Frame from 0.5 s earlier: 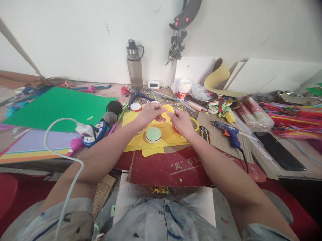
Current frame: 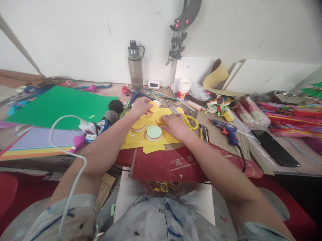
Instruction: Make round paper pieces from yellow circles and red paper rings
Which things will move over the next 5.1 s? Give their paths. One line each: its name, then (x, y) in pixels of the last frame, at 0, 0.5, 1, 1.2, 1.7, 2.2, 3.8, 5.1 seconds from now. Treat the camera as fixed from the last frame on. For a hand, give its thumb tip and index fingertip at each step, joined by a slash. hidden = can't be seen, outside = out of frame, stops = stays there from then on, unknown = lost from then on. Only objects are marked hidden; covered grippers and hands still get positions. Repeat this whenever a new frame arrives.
yellow paper circle: (154, 106) (155, 118) (158, 120) (158, 120) (164, 116) (157, 107) (154, 104) (158, 105)
yellow paper circle: (161, 121) (169, 113) (169, 108) (170, 108) (169, 108) (161, 99) (161, 97) (164, 96)
blue hot glue gun: (228, 129) (228, 129) (228, 129) (228, 129) (228, 129) (228, 129) (187, 99) (183, 102)
left hand: (154, 107)/(153, 104) (157, 112)/(157, 112) (171, 111)/(166, 112) (171, 110)/(166, 112) (173, 110)/(169, 110) (165, 101)/(161, 100) (161, 99)/(158, 98) (165, 101)/(165, 98)
right hand: (161, 125)/(160, 121) (173, 110)/(171, 114) (170, 106)/(172, 111) (169, 108)/(174, 113) (167, 111)/(172, 113) (193, 109)/(191, 109) (180, 108)/(179, 101) (179, 111)/(178, 100)

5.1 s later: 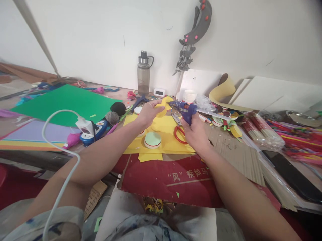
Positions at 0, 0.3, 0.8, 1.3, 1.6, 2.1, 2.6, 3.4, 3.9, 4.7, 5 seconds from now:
right hand: (182, 119)/(182, 108) (182, 119)/(183, 107) (184, 118)/(187, 107) (184, 118)/(187, 108) (183, 119)/(187, 108) (185, 118)/(186, 109) (181, 120)/(181, 112) (185, 117)/(187, 107) (185, 118)/(187, 108) (181, 121)/(181, 113) (180, 121)/(181, 114)

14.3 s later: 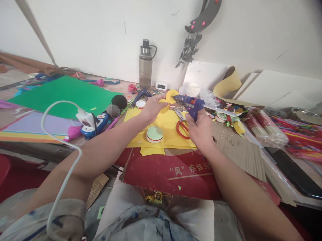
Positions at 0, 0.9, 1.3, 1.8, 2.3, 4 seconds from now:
blue hot glue gun: (193, 104) (193, 104) (195, 103) (198, 103) (190, 106) (200, 104)

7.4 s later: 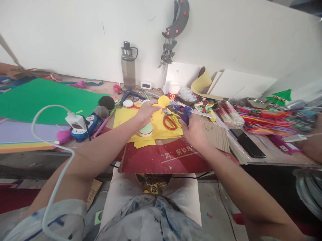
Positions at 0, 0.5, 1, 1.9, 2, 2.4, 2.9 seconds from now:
yellow paper circle: (164, 101) (163, 102) (163, 103) (166, 103) (165, 102) (164, 103) (173, 102)
blue hot glue gun: (184, 112) (199, 110) (220, 122) (216, 127) stops
left hand: (163, 109)/(165, 105) (162, 110)/(164, 105) (161, 110)/(164, 104) (164, 111)/(167, 105) (163, 110)/(165, 104) (162, 110)/(164, 104) (159, 109)/(158, 104)
right hand: (181, 120)/(181, 114) (190, 116)/(190, 114) (216, 125)/(218, 126) (200, 114)/(198, 116) (184, 108)/(181, 109) (169, 106)/(167, 108) (178, 106)/(178, 108)

